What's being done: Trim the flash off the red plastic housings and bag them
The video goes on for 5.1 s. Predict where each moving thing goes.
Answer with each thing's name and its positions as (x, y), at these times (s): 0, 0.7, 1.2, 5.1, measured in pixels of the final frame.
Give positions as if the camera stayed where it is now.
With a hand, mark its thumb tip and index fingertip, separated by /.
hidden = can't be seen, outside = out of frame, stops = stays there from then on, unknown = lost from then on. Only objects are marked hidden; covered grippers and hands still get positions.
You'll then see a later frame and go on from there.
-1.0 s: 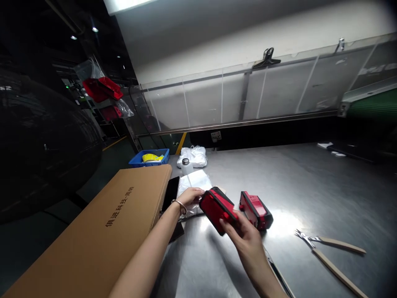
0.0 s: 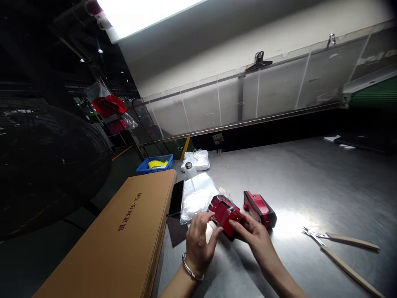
red and black plastic housing: (225, 215) (245, 247) (236, 250) hidden
clear plastic bag: (220, 213) (242, 245) (232, 246) hidden
printed brown cardboard sheet: (120, 230) (120, 230) (120, 230) (115, 241)
left hand: (219, 225)/(216, 215) (244, 290)/outside (234, 264)/(238, 259) (29, 296)/(32, 297)
right hand: (229, 220)/(226, 216) (256, 255)/(246, 249) (251, 285)/(234, 265) (124, 288)/(143, 272)

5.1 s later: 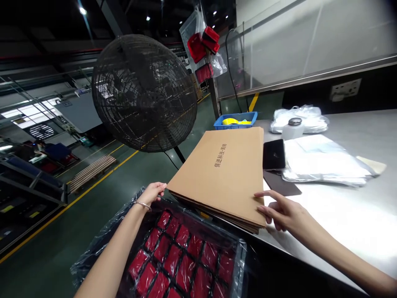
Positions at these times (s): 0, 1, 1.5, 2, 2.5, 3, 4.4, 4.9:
printed brown cardboard sheet: (225, 170) (190, 238) outside (169, 275) (174, 270) (179, 269) (200, 273) (200, 273)
left hand: (168, 183)/(168, 185) (148, 263)/(157, 263) (172, 267)/(166, 240) (183, 257)/(178, 239) (191, 260)/(187, 244) (172, 243)/(167, 233) (223, 256)/(223, 245) unknown

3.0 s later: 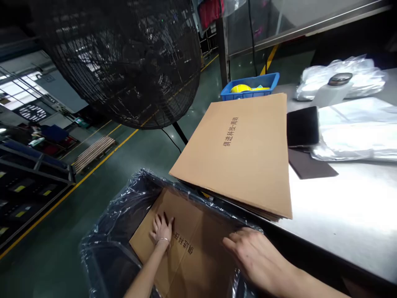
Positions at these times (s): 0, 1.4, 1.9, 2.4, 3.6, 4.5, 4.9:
printed brown cardboard sheet: (185, 247) (203, 258) stops
left hand: (176, 219)/(171, 211) (229, 234)/(229, 224) unknown
right hand: (236, 247)/(234, 258) (308, 279)/(283, 259) unknown

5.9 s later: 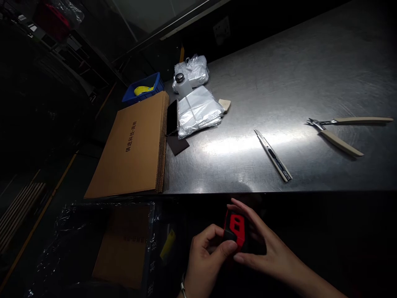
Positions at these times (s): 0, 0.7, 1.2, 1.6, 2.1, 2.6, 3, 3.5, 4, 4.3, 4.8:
red and black plastic housing: (236, 233) (231, 226) (230, 227) (232, 227) (230, 227) (234, 227) (233, 224) (233, 225) (232, 222) (232, 224) (232, 232)
left hand: (238, 241)/(234, 247) (237, 245)/(238, 250) (238, 247)/(239, 251) (238, 244)/(238, 248) (238, 246)/(242, 249) (239, 243)/(239, 247) (239, 245)/(243, 249) (240, 245)/(244, 251) (238, 240)/(238, 245) (239, 240)/(238, 246) (238, 239)/(236, 243)
right hand: (235, 251)/(233, 201) (237, 232)/(228, 201) (240, 230)/(229, 205) (242, 230)/(232, 204) (239, 236)/(226, 209) (250, 228)/(238, 204) (242, 231)/(232, 203) (241, 233)/(227, 205) (248, 222)/(235, 199) (248, 222)/(234, 201) (249, 226)/(237, 202)

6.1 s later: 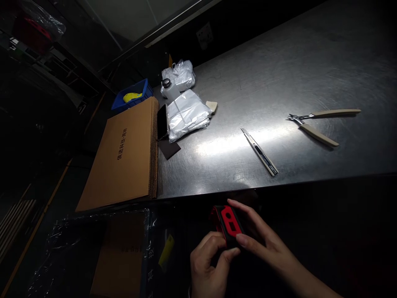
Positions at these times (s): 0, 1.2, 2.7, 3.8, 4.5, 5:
red and black plastic housing: (228, 223) (238, 227) (252, 219) (253, 225) (250, 221) (244, 218)
left hand: (233, 247)/(237, 251) (223, 217)/(225, 232) (225, 204)/(232, 214) (243, 221)/(246, 233) (245, 234)/(245, 225) (246, 226)/(248, 228)
right hand: (239, 230)/(231, 203) (236, 239)/(237, 202) (247, 231)/(254, 198) (246, 236)/(253, 199) (247, 232)/(250, 199) (260, 243)/(263, 205)

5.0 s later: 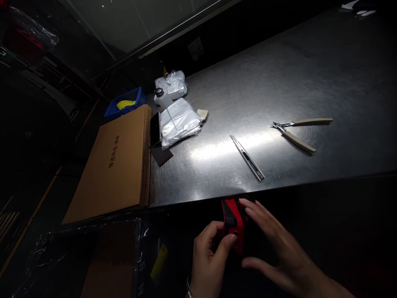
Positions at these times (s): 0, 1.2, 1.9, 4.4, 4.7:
red and black plastic housing: (233, 223) (219, 239) (220, 239) hidden (218, 239)
beige-handled cutting pliers: (297, 132) (272, 240) (268, 254) (288, 139) (288, 139)
left hand: (234, 232)/(237, 233) (220, 247)/(223, 244) (220, 251)/(224, 246) unknown
right hand: (248, 249)/(249, 210) (269, 244)/(257, 218) (268, 255)/(252, 232) unknown

